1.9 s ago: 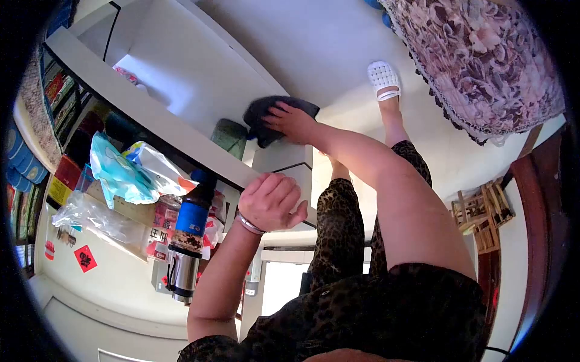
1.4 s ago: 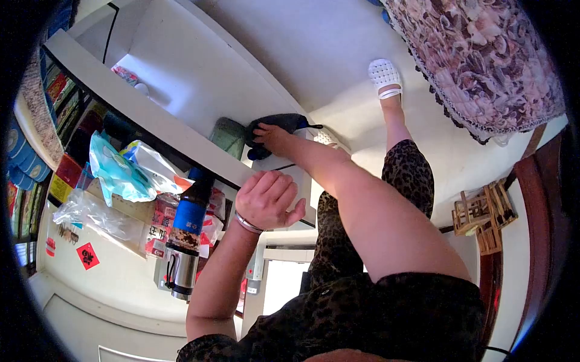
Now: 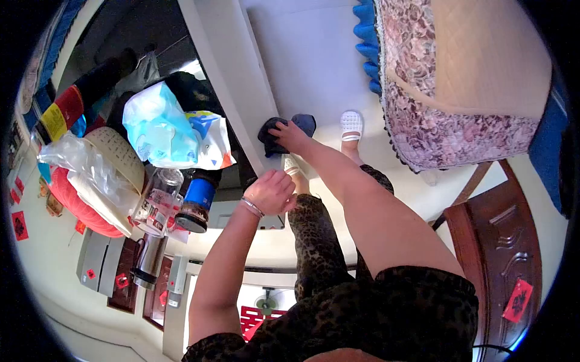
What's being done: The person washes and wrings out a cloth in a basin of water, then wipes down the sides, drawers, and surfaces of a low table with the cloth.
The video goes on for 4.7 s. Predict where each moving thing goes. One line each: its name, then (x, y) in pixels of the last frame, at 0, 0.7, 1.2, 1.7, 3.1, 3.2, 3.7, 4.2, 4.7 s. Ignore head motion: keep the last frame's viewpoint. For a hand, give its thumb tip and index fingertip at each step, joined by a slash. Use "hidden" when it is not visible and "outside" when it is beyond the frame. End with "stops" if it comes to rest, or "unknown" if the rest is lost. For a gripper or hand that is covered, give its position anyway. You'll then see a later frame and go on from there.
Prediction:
dark gray and blue cleaning cloth: (285, 132) (253, 53) (235, 1) outside outside outside outside outside outside
left hand: (295, 195)/(287, 190) (294, 198)/(286, 192) (296, 201)/(295, 191) (294, 88)/(298, 56) outside stops
right hand: (284, 144)/(277, 142) (238, 76)/(228, 68) (224, 25)/(215, 19) (239, 12)/(227, 0) outside outside outside outside outside

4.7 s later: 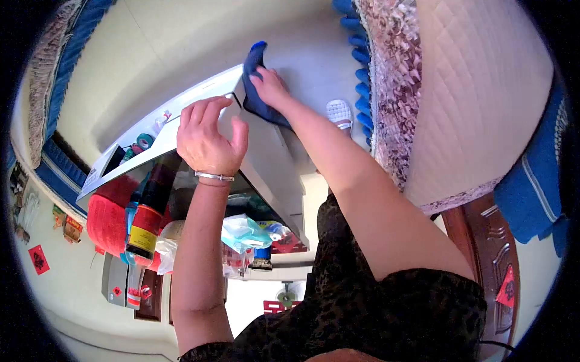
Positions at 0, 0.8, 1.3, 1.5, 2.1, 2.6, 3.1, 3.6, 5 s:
dark gray and blue cleaning cloth: (256, 87) (230, 102) (231, 102) (241, 103) (209, 94) (201, 108) (189, 122) (183, 124) (140, 147)
left hand: (232, 115)/(229, 104) (225, 115)/(218, 86) (225, 119)/(219, 88) (225, 121)/(223, 95) (222, 120)/(201, 88) (227, 118)/(201, 84) (245, 140)/(226, 134) (243, 134)/(224, 132) (252, 134)/(242, 105)
right hand: (254, 77)/(256, 71) (230, 118)/(229, 110) (233, 115)/(232, 106) (232, 100)/(230, 93) (216, 107)/(216, 100) (211, 112)/(208, 105) (198, 126)/(197, 118) (190, 131)/(191, 122) (145, 155)/(145, 144)

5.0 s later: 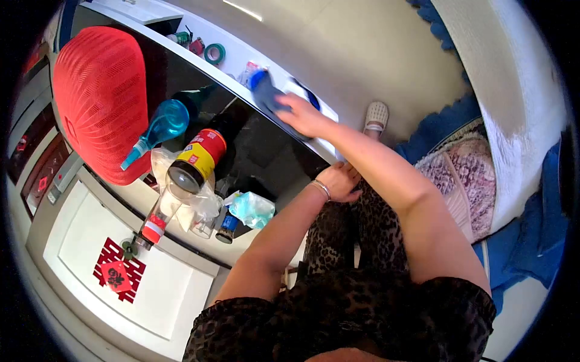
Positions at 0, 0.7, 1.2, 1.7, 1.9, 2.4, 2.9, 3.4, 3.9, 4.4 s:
dark gray and blue cleaning cloth: (272, 100) (347, 157) (449, 221) (441, 224) (433, 237) (440, 232) (391, 182) (345, 166) (245, 80) (324, 136)
left hand: (358, 195)/(358, 175) (364, 213)/(368, 198) (330, 332)/(347, 322) unknown
right hand: (277, 117)/(274, 100) (343, 162)/(344, 148) (454, 210)/(465, 195) (437, 234)/(453, 213) (434, 244)/(451, 222) (438, 238)/(455, 216) (388, 185)/(399, 162) (344, 172)/(344, 160) (250, 94)/(251, 88) (325, 147)/(325, 139)

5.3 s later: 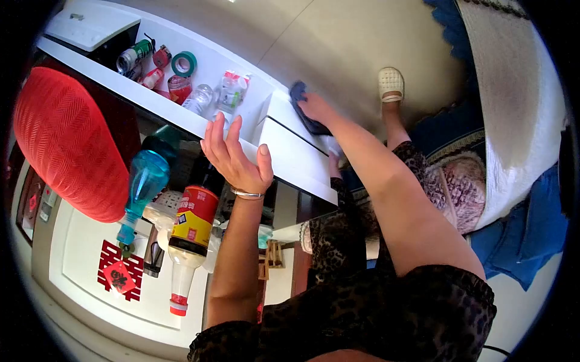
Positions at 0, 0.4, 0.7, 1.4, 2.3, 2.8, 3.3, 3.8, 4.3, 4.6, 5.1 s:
dark gray and blue cleaning cloth: (304, 109) (307, 108) (280, 87) (285, 91) (287, 87) (292, 91) (296, 99) (293, 87) (329, 116) (333, 118) (313, 122)
right hand: (299, 102)/(300, 96) (304, 102)/(303, 96) (279, 88)/(277, 80) (284, 95)/(282, 85) (267, 77)/(279, 84) (273, 82)/(282, 88) (285, 110)/(281, 98) (284, 99)/(279, 94) (323, 120)/(327, 116) (320, 120)/(323, 115) (307, 133)/(306, 124)

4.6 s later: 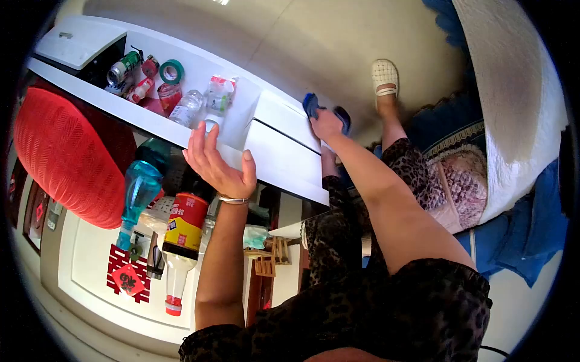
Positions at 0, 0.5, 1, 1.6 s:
dark gray and blue cleaning cloth: (324, 115) (303, 121) (301, 124) (281, 169)
left hand: (247, 150)/(214, 126) (247, 150)/(215, 127) (248, 150)/(215, 126) (246, 164)/(202, 133)
right hand: (311, 118)/(314, 113) (297, 132)/(296, 123) (295, 137)/(294, 127) (285, 186)/(278, 169)

